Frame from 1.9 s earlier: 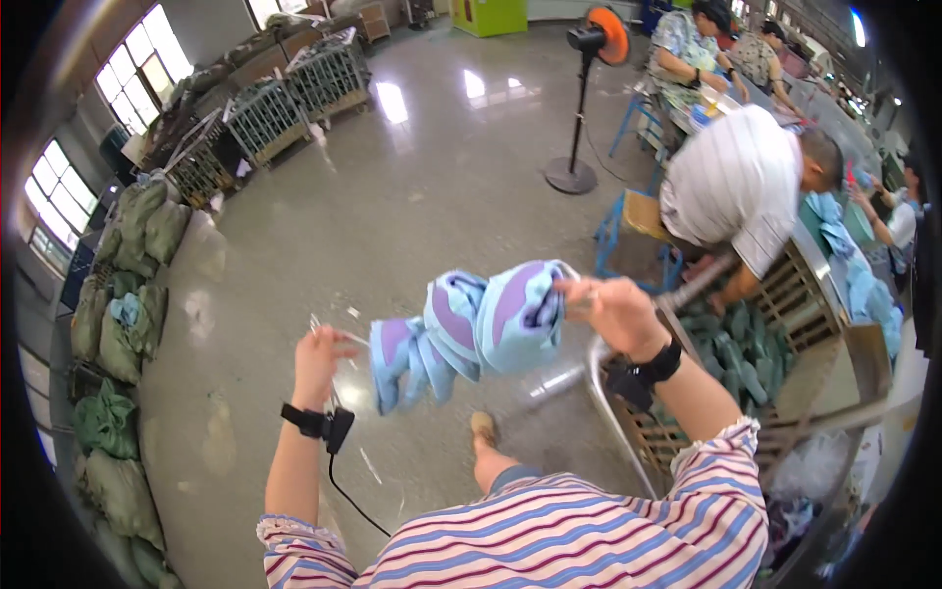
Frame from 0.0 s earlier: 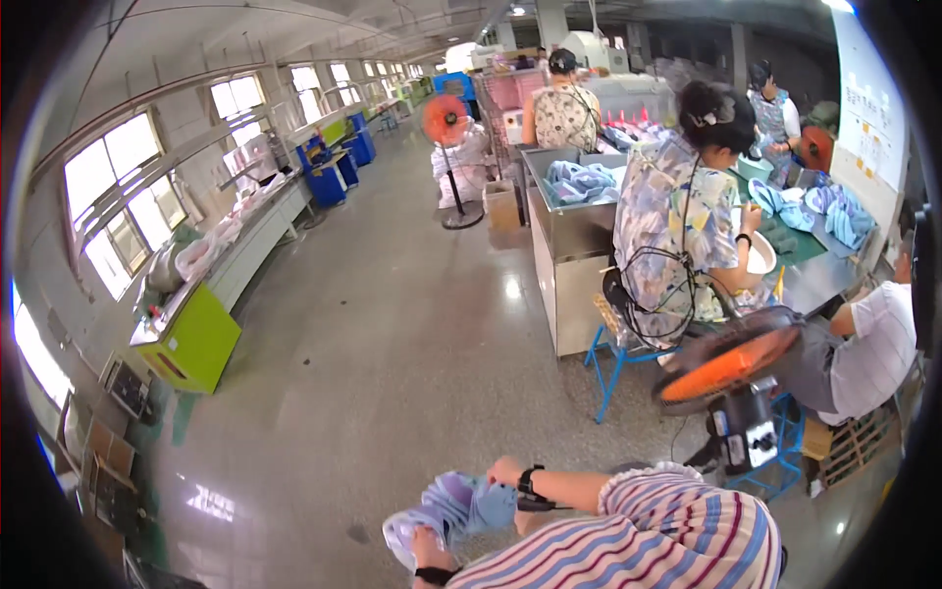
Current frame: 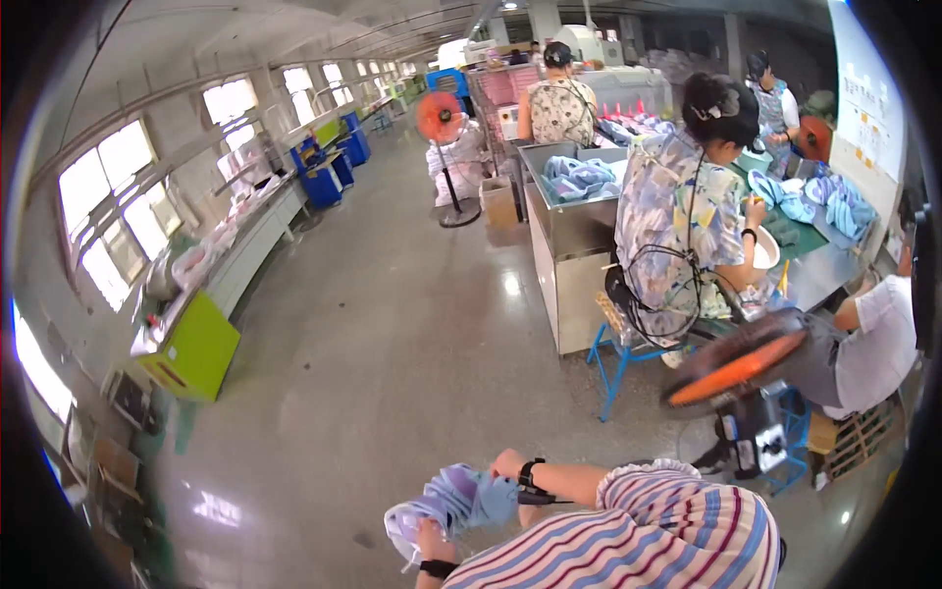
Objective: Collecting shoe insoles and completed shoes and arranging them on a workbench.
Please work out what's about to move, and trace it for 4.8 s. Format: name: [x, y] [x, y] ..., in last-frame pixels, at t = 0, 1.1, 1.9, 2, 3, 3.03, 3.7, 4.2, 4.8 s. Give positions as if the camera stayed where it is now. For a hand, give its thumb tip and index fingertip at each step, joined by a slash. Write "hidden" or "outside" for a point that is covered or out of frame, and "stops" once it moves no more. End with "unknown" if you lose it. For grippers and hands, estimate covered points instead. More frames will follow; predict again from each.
bundle of blue and purple shoe uppers: [449, 508] [565, 134] [586, 177] [582, 182] [582, 182] [582, 182] hidden hidden hidden
white tie string: hidden [600, 120] [610, 175] [572, 180] [481, 464] [485, 482] outside hidden hidden
left hand: [442, 524]/[442, 524] [527, 135]/[532, 142] [570, 165]/[576, 169] [551, 186]/[557, 187] [530, 495]/[517, 479] [531, 511]/[519, 494] outside unknown
right hand: [493, 484]/[494, 484] [589, 133]/[589, 136] [586, 188]/[588, 193] [542, 191]/[543, 197] [481, 465]/[499, 493] [484, 480]/[502, 499] outside unknown

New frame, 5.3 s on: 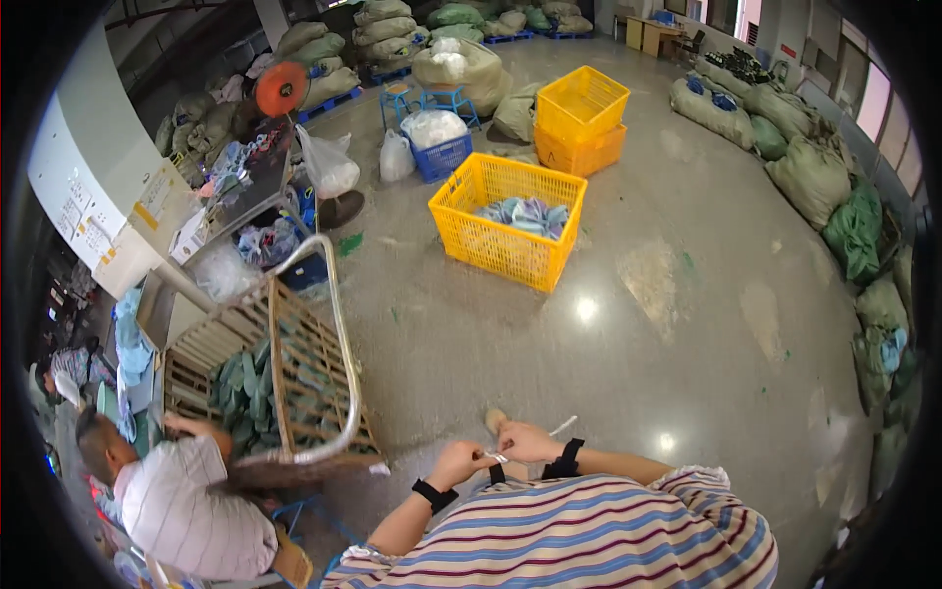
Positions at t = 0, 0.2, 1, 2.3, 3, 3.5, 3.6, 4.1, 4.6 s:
white tie string: [496, 456] [490, 380] [434, 282] [358, 165] [330, 135] hidden hidden hidden hidden
ring bundle of blue and purple shoe uppers: [539, 216] [539, 216] [538, 212] [494, 123] [405, 101] [336, 60] [318, 57] [242, 118] [255, 176]
left hand: [496, 459]/[483, 459] [489, 381]/[478, 390] [428, 286]/[428, 293] [349, 167]/[350, 169] [326, 139]/[325, 139] [340, 146]/[340, 147] [325, 140]/[325, 140] [283, 184]/[282, 190] [272, 185]/[264, 203]
right hand: [499, 454]/[502, 448] [497, 373]/[498, 371] [534, 240]/[549, 245] [526, 87]/[529, 91] [422, 76]/[427, 79] [316, 67]/[314, 70] [301, 65]/[295, 68] [262, 78]/[254, 82] [258, 150]/[257, 152]

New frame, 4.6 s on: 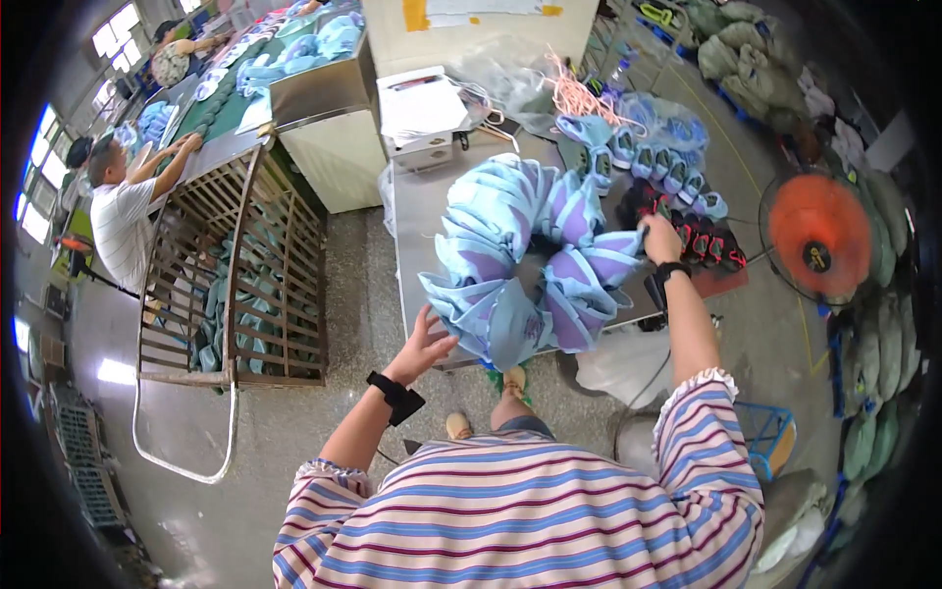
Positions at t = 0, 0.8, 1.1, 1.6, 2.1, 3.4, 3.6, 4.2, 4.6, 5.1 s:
ring bundle of blue and purple shoe uppers: [530, 258] [527, 208] [534, 223] [531, 233] [528, 224] [541, 223] [539, 225] [535, 222] [537, 231] [532, 244]
white tie string: hidden hidden hidden hidden hidden [537, 225] [531, 219] [534, 212] [540, 216] [564, 189]
left hand: [453, 337]/[434, 307] [499, 283]/[511, 251] [487, 285]/[500, 268] [517, 222]/[526, 186] [474, 226]/[487, 211] [517, 220]/[523, 217] [514, 219]/[522, 212] [528, 218]/[523, 216] [529, 217]/[521, 220] [530, 204]/[520, 207]
right hand: [648, 229]/[641, 225] [575, 300]/[550, 277] [594, 295]/[552, 286] [532, 170]/[521, 164] [557, 200]/[554, 201] [568, 192]/[562, 190] [550, 199]/[546, 194] [537, 198]/[538, 203] [578, 171]/[584, 179] [541, 204]/[537, 200]

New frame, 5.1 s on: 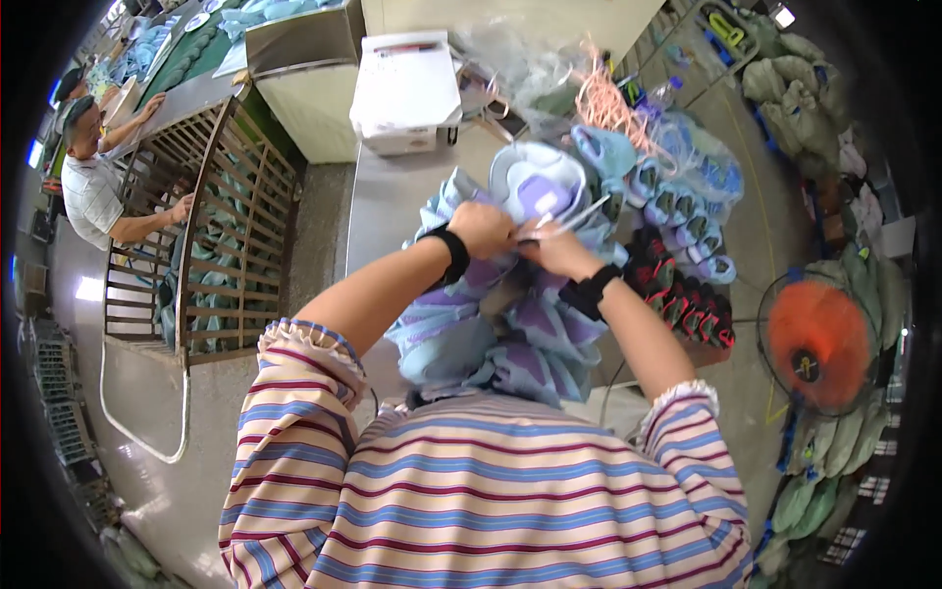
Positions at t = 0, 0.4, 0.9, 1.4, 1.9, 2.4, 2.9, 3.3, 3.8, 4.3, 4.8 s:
ring bundle of blue and purple shoe uppers: [503, 287] [498, 288] [486, 293] [503, 285] [515, 278] [512, 287] [558, 299] [550, 304] [449, 310] stops
stack of blue and purple shoe uppers: hidden hidden hidden hidden hidden hidden [417, 283] [393, 273] [398, 273] [426, 269] [367, 149]
white tie string: [559, 224] [482, 144] [486, 150] [548, 161] [692, 203] [586, 216] [586, 216] [586, 216] hidden hidden hidden
left hand: [512, 242]/[500, 239] [472, 183]/[463, 187] [480, 178]/[475, 178] [518, 213]/[521, 163] [555, 230]/[555, 213] [466, 391]/[485, 345] [381, 347]/[410, 314] [376, 358]/[392, 332] [393, 361]/[340, 295] [396, 346]/[373, 281] [303, 269]/[280, 195]
right hand: [526, 242]/[522, 234] [572, 186]/[564, 200] [490, 201]/[499, 191] [574, 175]/[566, 174] [812, 194]/[801, 171] [569, 394]/[566, 346] [505, 424]/[496, 375] [495, 391]/[492, 356] [437, 269]/[439, 213] [423, 228]/[450, 204] [311, 169]/[363, 133]

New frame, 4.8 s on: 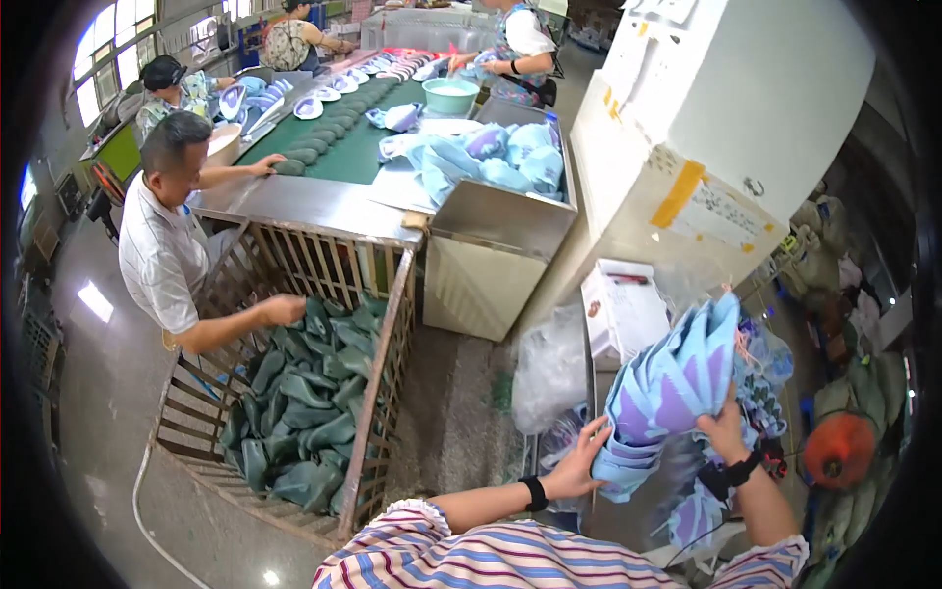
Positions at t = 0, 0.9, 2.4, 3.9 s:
stack of blue and purple shoe uppers: [665, 390] [484, 100] [443, 172] [443, 172]
single light blue shoe upper: hidden hidden [388, 280] [392, 106]
left hand: [607, 479]/[610, 423] [458, 162]/[441, 118] [400, 243]/[380, 242] [450, 110]/[457, 99]
right hand: [697, 419]/[701, 391] [514, 75]/[515, 84] [536, 132]/[525, 121] [619, 240]/[617, 227]

